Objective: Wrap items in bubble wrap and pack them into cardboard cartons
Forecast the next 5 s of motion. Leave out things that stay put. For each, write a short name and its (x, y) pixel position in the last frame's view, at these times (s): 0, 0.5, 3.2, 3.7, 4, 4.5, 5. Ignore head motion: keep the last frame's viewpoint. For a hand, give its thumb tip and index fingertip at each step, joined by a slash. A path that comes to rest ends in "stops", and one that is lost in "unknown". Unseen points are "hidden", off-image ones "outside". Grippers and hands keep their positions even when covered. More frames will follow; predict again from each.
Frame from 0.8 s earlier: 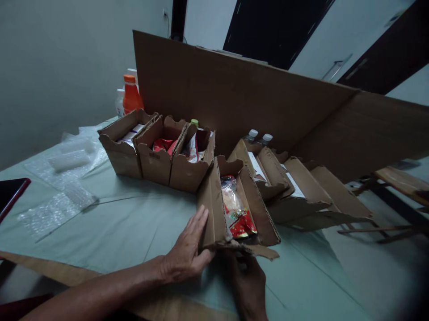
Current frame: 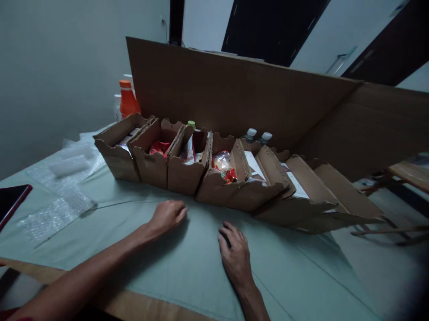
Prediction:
cardboard carton with white and maroon pouch: (189, 165) (186, 163) (210, 206) stops
bubble wrap sheet: (57, 215) (57, 215) (77, 204) (154, 257) (168, 264) (147, 256) (158, 261)
left hand: (184, 210)/(183, 216) (154, 231)/(160, 231) (83, 198)/(94, 195) (147, 266)/(159, 249) (133, 264)/(146, 248) (116, 270)/(129, 245) (122, 257)/(124, 257)
right hand: (221, 234)/(217, 229) (187, 171)/(186, 163) (189, 281)/(190, 263) (179, 259)/(181, 238) (208, 287)/(215, 262) (170, 269)/(172, 249) (187, 264)/(188, 264)

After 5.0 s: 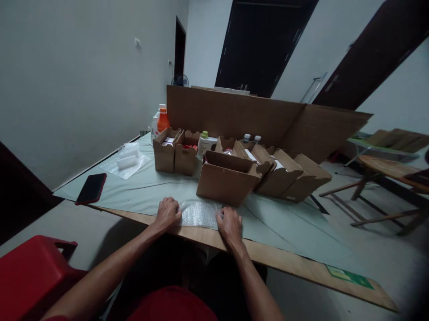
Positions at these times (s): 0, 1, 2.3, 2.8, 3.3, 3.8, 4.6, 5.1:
bubble wrap sheet: (199, 214) (204, 211) (199, 213) (181, 202) (186, 198) (185, 196) (185, 208) (188, 204)
left hand: (177, 211)/(178, 211) (183, 198)/(186, 191) (176, 208)/(174, 210) (180, 182)/(184, 177) (173, 219)/(182, 216) (177, 207)/(181, 198) (174, 213)/(183, 205) (177, 207)/(175, 206)
right hand: (218, 213)/(219, 214) (223, 216)/(226, 207) (220, 208)/(218, 206) (190, 223)/(183, 217) (192, 212)/(187, 216) (193, 214)/(185, 208) (193, 214)/(188, 211) (192, 210)/(188, 208)

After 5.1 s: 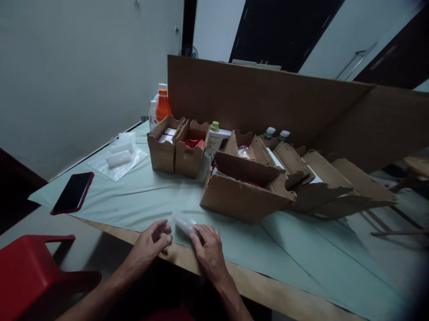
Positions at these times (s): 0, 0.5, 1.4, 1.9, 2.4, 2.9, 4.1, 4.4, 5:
cardboard carton with white and maroon pouch: (245, 189) (245, 189) (253, 189) (247, 190) (238, 204) (319, 190) (228, 218) (234, 193) (225, 174)
bubble wrap sheet: (186, 226) (229, 240) (237, 179) (230, 148) stops
left hand: (171, 232)/(169, 225) (210, 237)/(211, 221) (236, 189)/(236, 185) (210, 195)/(202, 171) (209, 215)/(203, 202) (248, 199)/(235, 163) (202, 225)/(189, 202) (231, 232)/(212, 194) (203, 200)/(206, 181)
right hand: (191, 233)/(187, 229) (238, 248)/(231, 248) (249, 179)/(245, 184) (306, 213)/(308, 202) (259, 229)/(258, 213) (329, 230)/(323, 225) (246, 237)/(242, 222) (236, 223)/(236, 216) (232, 219)/(231, 211)

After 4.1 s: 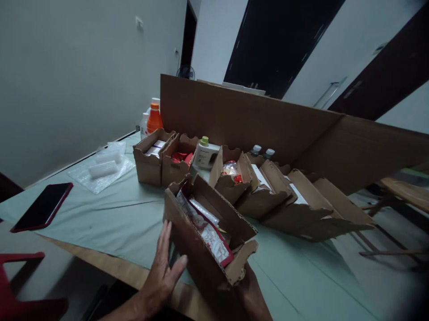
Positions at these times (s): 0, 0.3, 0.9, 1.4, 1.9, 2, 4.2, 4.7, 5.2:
cardboard carton with white and maroon pouch: (206, 239) (214, 211) (207, 190) (208, 175) (205, 166) stops
bubble wrap sheet: (103, 169) (103, 169) (103, 169) (103, 169) (103, 169) (103, 169) (103, 169) (104, 167) (175, 239)
left hand: (179, 245)/(169, 218) (209, 255)/(193, 211) (185, 217)/(189, 196) (197, 194)/(198, 193) (190, 215)/(193, 215) (187, 218)/(189, 219) (179, 217)/(183, 206) (98, 168)/(100, 162) (168, 267)/(177, 246)
right hand: (224, 261)/(224, 242) (217, 243)/(218, 235) (214, 238)/(215, 228) (212, 243)/(207, 237) (245, 199)/(249, 186) (241, 194)/(243, 182) (251, 254)/(253, 248) unknown

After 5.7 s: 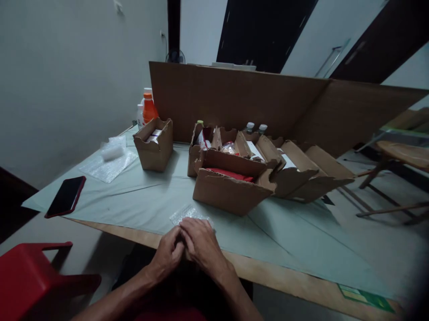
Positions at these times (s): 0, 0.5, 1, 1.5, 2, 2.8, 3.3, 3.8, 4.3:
bubble wrap sheet: (191, 220) (208, 238) (208, 236) (203, 223) (206, 227) (198, 228) (202, 228) (195, 232) (178, 219)
left hand: (181, 243)/(186, 241) (183, 233)/(188, 228) (180, 223)/(186, 210) (195, 234)/(202, 218) (179, 215)/(187, 207) (167, 233)/(180, 216) (170, 229)/(176, 223) (163, 221)/(167, 222) (170, 224)/(177, 203)

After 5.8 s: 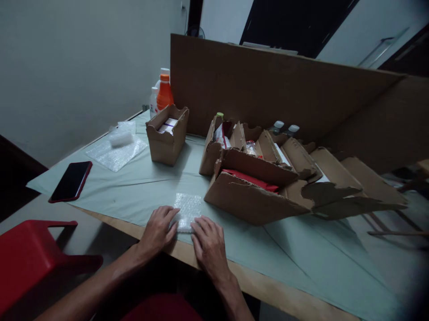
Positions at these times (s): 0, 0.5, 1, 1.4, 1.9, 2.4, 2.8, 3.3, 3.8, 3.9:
cardboard carton with red packets: (255, 190) (255, 190) (255, 190) (255, 190) (252, 197) (254, 196) (253, 197) (250, 193) (227, 186) (248, 173)
bubble wrap sheet: (187, 214) (189, 216) (193, 238) (243, 251) (303, 197) (229, 187) (226, 184) (229, 181) stops
left hand: (175, 223)/(181, 213) (173, 221)/(173, 213) (193, 231)/(192, 227) (223, 216)/(228, 194) (222, 200)/(233, 202) (222, 197)/(234, 199) (225, 194)/(235, 196) (225, 194)/(218, 176) (190, 210)/(181, 201) (220, 192)/(207, 173)
right hand: (197, 234)/(190, 226) (199, 218)/(194, 215) (208, 237)/(206, 226) (254, 251)/(250, 252) (320, 195)/(311, 191) (228, 177)/(224, 175) (231, 174)/(227, 170) (289, 224)/(296, 209) (267, 231)/(261, 218) (299, 217)/(286, 220)

